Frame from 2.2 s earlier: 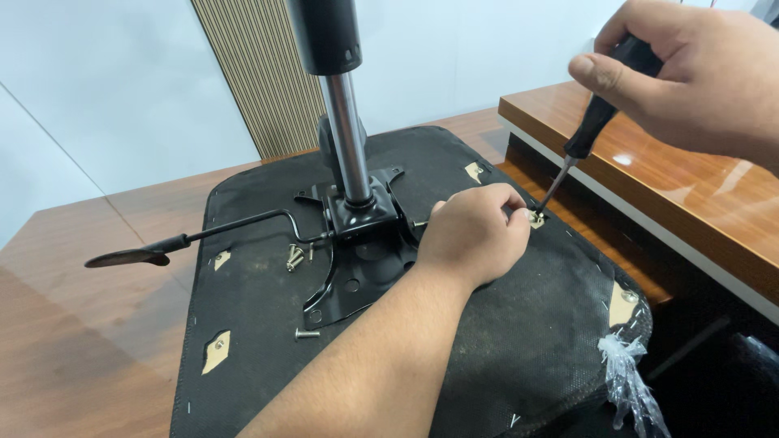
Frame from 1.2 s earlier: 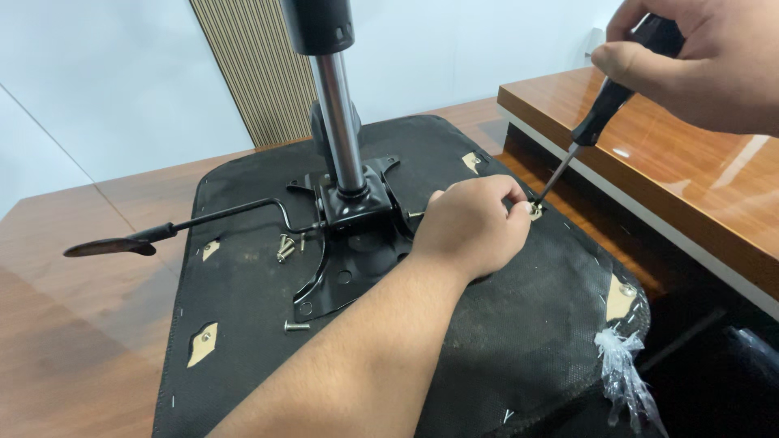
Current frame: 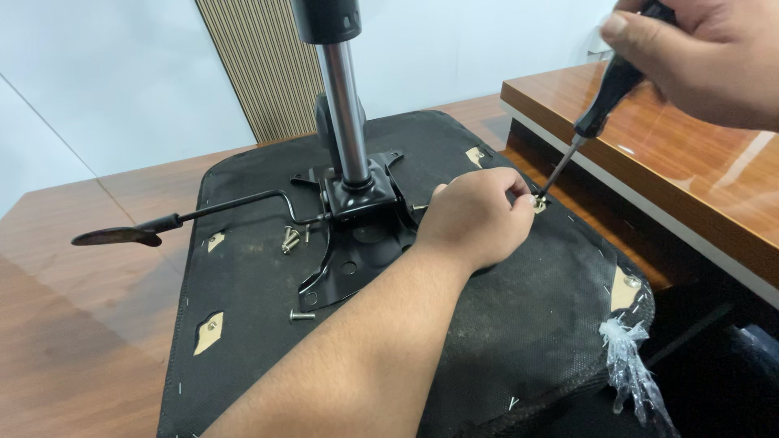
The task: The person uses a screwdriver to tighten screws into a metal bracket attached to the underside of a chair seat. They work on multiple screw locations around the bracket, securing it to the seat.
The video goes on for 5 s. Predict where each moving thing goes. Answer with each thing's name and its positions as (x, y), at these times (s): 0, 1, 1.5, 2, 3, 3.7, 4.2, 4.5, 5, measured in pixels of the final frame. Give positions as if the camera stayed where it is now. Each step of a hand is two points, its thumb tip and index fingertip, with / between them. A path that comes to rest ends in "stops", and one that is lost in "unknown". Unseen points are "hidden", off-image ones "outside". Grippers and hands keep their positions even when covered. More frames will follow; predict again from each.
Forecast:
right hand: (624, 40)/(621, 47) (630, 51)/(624, 50) (635, 46)/(626, 37) (629, 53)/(626, 39) (634, 40)/(617, 31) (621, 54)/(634, 62) (629, 43)/(639, 71) (634, 42)/(643, 73) (632, 60)/(644, 72)

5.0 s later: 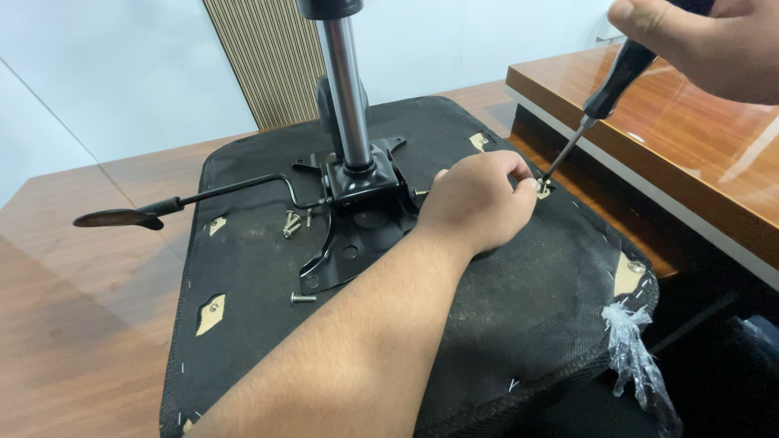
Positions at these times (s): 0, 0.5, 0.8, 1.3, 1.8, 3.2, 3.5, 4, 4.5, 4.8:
black-handled screwdriver: (606, 96) (611, 94) (604, 93) (600, 94) (588, 101) (597, 98) (596, 97) (597, 95) (595, 94) (582, 93)
left hand: (526, 182)/(524, 190) (526, 182)/(524, 190) (525, 180)/(524, 189) (527, 180)/(524, 189) (528, 179)/(526, 186) (544, 188)/(525, 176) (543, 187)/(535, 180) (501, 173)/(485, 171) (522, 176)/(489, 180) (564, 217)/(535, 189)
right hand: (642, 41)/(654, 53) (645, 25)/(655, 48) (629, 38)/(639, 56) (621, 37)/(633, 55) (625, 70)/(628, 42) (653, 36)/(645, 56) (651, 44)/(639, 69) (654, 37)/(641, 62) (645, 44)/(646, 51) (621, 56)/(620, 52)

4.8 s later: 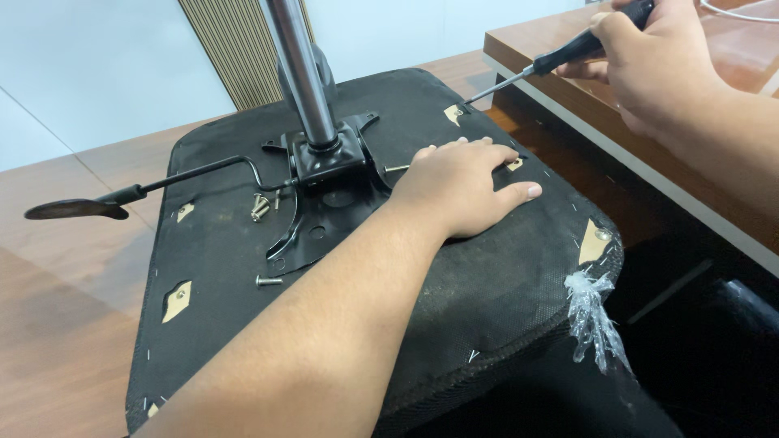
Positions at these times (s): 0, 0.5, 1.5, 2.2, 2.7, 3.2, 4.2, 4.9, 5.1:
black-handled screwdriver: (556, 58) (550, 62) (537, 60) (494, 34) (477, 16) (469, 13) (491, 16) stops
right hand: (595, 16)/(595, 12) (588, 22)/(602, 6) (561, 28)/(585, 12) outside/(518, 7) outside outside outside outside outside

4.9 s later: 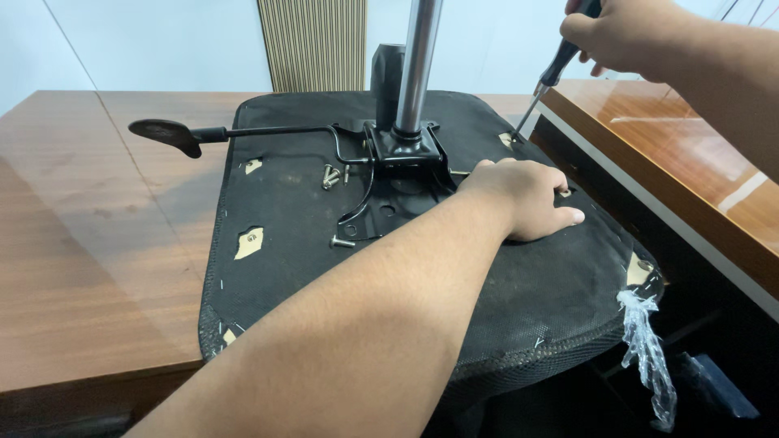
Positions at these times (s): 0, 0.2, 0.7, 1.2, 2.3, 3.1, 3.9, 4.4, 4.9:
right hand: (573, 28)/(575, 22) (570, 22)/(568, 16) (561, 21)/(575, 28) (549, 21)/(582, 47) (553, 16)/(552, 23) (551, 31)/(572, 55) (561, 23)/(592, 55) (552, 20)/(550, 30) (576, 23)/(603, 53)

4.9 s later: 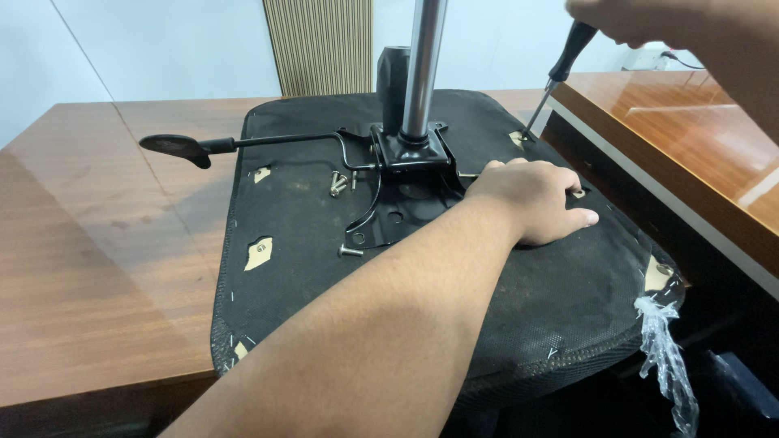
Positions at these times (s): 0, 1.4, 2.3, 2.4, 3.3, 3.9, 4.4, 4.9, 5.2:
right hand: (587, 13)/(616, 44) (584, 7)/(601, 35) (584, 8)/(607, 27) (577, 1)/(595, 16) outside/(588, 1) (587, 6)/(597, 15) (584, 5)/(598, 30) (594, 13)/(611, 28) (582, 8)/(598, 20)

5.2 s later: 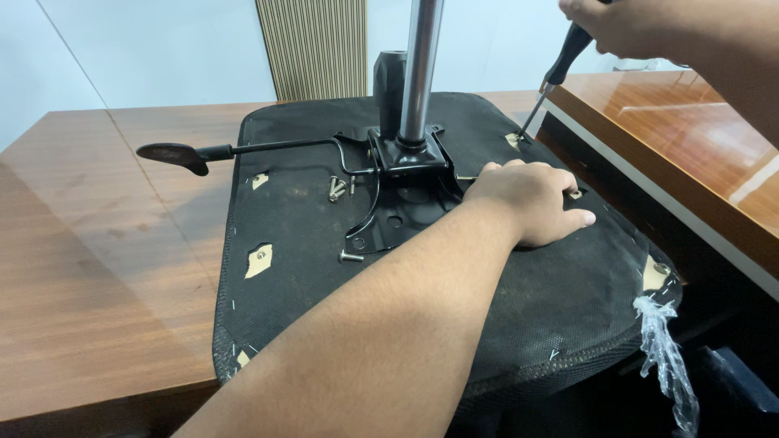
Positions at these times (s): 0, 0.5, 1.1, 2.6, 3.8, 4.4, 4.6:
right hand: (575, 12)/(591, 23) (587, 17)/(608, 41) (587, 15)/(596, 43) (588, 19)/(607, 40) (590, 18)/(604, 27) (578, 8)/(596, 38) (593, 17)/(601, 20)

